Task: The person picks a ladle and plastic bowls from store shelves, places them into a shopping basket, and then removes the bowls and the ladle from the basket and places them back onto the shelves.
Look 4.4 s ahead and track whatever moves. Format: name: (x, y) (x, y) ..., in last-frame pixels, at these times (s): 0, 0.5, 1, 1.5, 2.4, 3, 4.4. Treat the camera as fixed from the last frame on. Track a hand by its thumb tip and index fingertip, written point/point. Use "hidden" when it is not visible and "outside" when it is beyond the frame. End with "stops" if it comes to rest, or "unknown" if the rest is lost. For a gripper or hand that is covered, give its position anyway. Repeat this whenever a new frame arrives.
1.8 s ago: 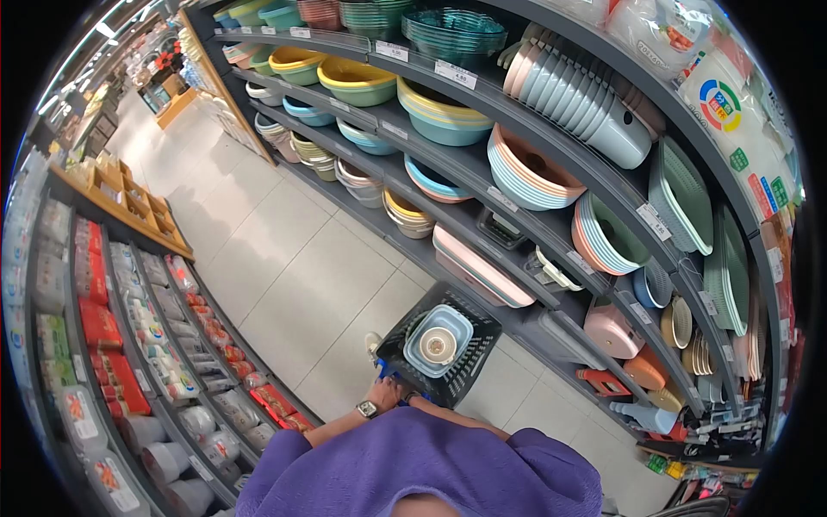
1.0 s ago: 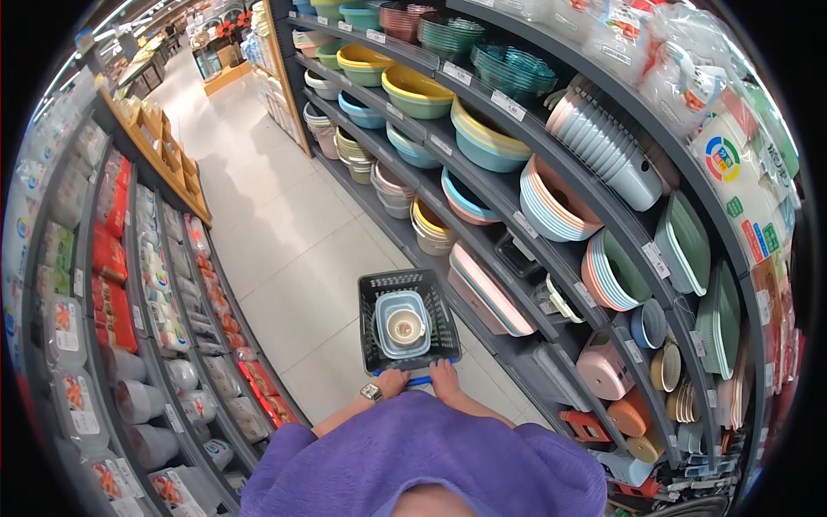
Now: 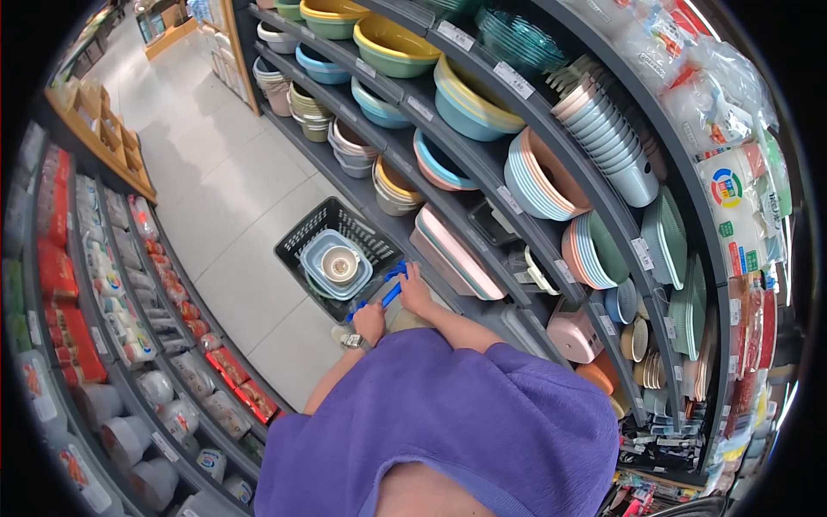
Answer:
black shopping basket with blue handle: (339, 260) (334, 238) (328, 212) (313, 191) (277, 168) (269, 143) (268, 150)
left hand: (385, 308)/(379, 305) (362, 287)/(358, 281) (337, 267)/(329, 256) (308, 254)/(304, 238) (286, 209)/(271, 203) (271, 183)/(258, 180) (291, 192)/(275, 186)
right hand: (403, 291)/(402, 275) (384, 270)/(381, 257) (365, 242)/(357, 233) (349, 227)/(338, 216) (313, 195)/(312, 188) (298, 176)/(298, 164) (310, 172)/(309, 164)

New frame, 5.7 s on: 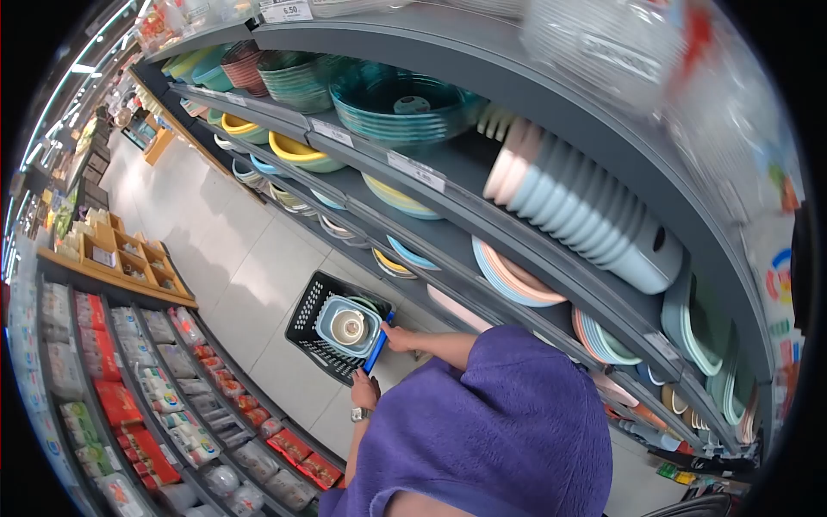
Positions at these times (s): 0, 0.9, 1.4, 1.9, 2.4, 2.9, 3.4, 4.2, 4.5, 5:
black shopping basket with blue handle: (340, 327) (388, 368) (411, 404) stops
pale pink plastic ladle: (512, 162) (512, 162) (512, 162) (514, 149) (519, 141) (521, 139) (520, 136) (515, 137) (516, 141) (507, 134)
left hand: (375, 379)/(360, 369) (412, 398)/(399, 391) (435, 288)/(434, 279) (509, 171)/(494, 155) (526, 155)/(512, 167) (530, 140)/(515, 161) (520, 144)/(511, 152) (522, 154)/(516, 172) (536, 141)/(534, 140) (519, 131)/(519, 130)
right hand: (391, 341)/(382, 328) (423, 367)/(426, 360) (464, 300)/(463, 291) (531, 217)/(555, 179) (530, 210)/(549, 112) (527, 216)/(551, 121) (527, 224)/(552, 123) (532, 205)/(554, 120) (527, 218)/(537, 139) (531, 217)/(565, 152)

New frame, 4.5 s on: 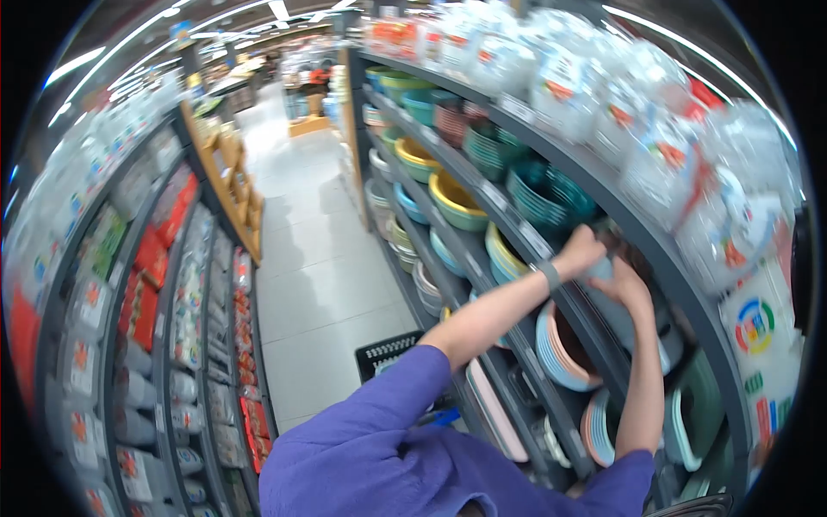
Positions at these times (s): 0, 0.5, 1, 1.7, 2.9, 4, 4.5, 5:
left hand: (609, 238)/(609, 241) (602, 238)/(602, 240) (604, 240)/(601, 243) (606, 237)/(603, 246) (602, 244)/(594, 257) stops

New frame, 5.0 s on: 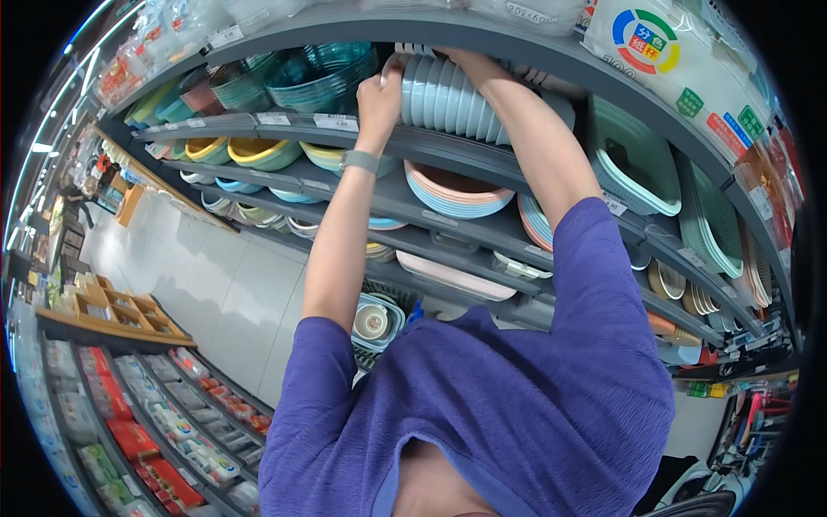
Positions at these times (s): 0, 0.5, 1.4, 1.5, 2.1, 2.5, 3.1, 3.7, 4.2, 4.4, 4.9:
pale pink plastic ladle: (394, 78) hidden hidden hidden hidden hidden (392, 87) (398, 83) (375, 76) (374, 77) (350, 108)

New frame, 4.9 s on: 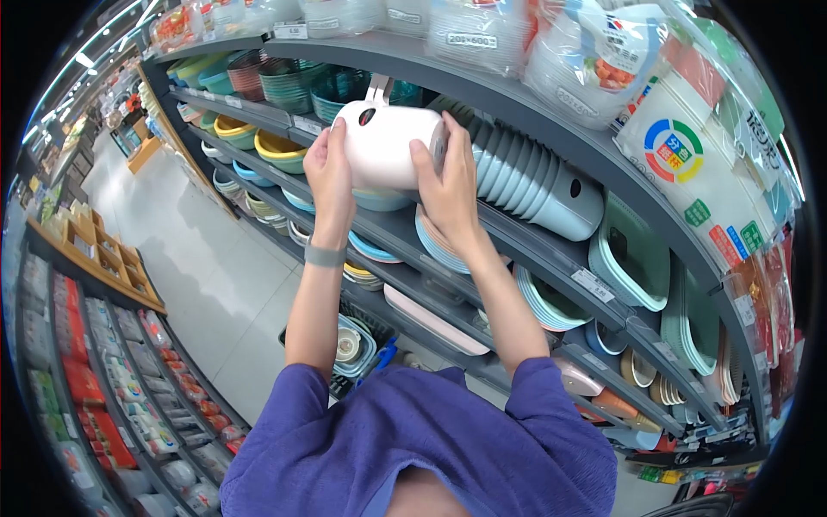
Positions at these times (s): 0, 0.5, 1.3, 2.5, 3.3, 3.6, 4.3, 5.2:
black shopping basket with blue handle: (357, 346) (357, 346) (357, 346) (357, 346) (357, 346) (357, 346) (357, 346) (278, 306)
pale pink plastic ladle: (388, 146) (230, 305) (204, 351) (308, 306) (308, 314) stops
left hand: (339, 121)/(356, 122) (316, 336)/(302, 331) (301, 383)/(289, 376) (320, 349)/(317, 347) (337, 367)/(335, 370) (334, 368)/(335, 370) (324, 365)/(324, 369) (311, 340)/(311, 343)
right hand: (413, 147)/(446, 118) (335, 353)/(342, 294) (319, 327)/(317, 332) (362, 330)/(361, 334) (348, 358)/(348, 359) (338, 342)/(342, 346) (357, 350)/(361, 351) (313, 284)/(315, 287)

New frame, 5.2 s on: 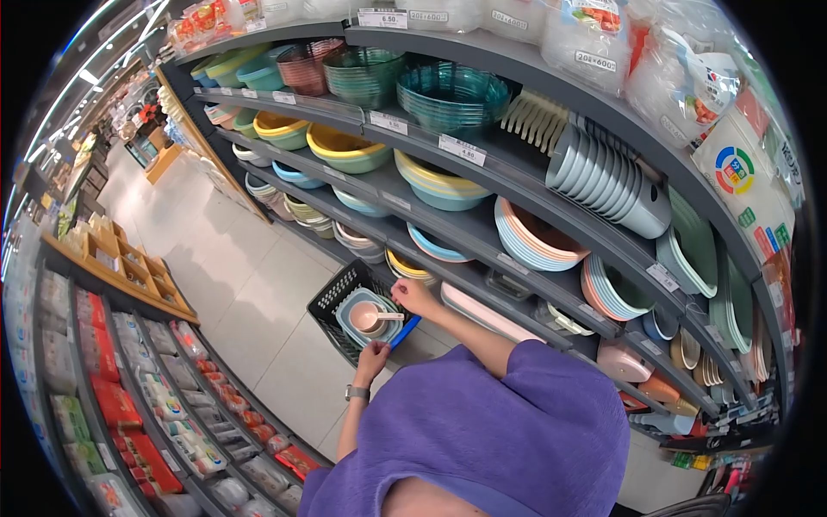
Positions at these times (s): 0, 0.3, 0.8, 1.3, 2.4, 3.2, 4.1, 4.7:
black shopping basket with blue handle: (362, 314) (359, 314) (363, 307) (364, 293) (349, 217) stops
transparent teal plastic bowl: (454, 90) (454, 90) (454, 90) (454, 90) (449, 95) (448, 94) (430, 103) (348, 209)
left hand: (389, 346)/(386, 348) (401, 356)/(390, 345) (390, 348)/(384, 343) (388, 346)/(382, 344) (388, 73)/(382, 75) (402, 60)/(394, 71) (369, 90)/(361, 71) (306, 236)/(287, 207)
right hand: (393, 288)/(394, 291) (413, 333)/(417, 330) (394, 330)/(396, 315) (399, 339)/(388, 337) (483, 97)/(500, 95) (478, 84)/(499, 82) (460, 119)/(502, 97) (383, 215)/(411, 181)

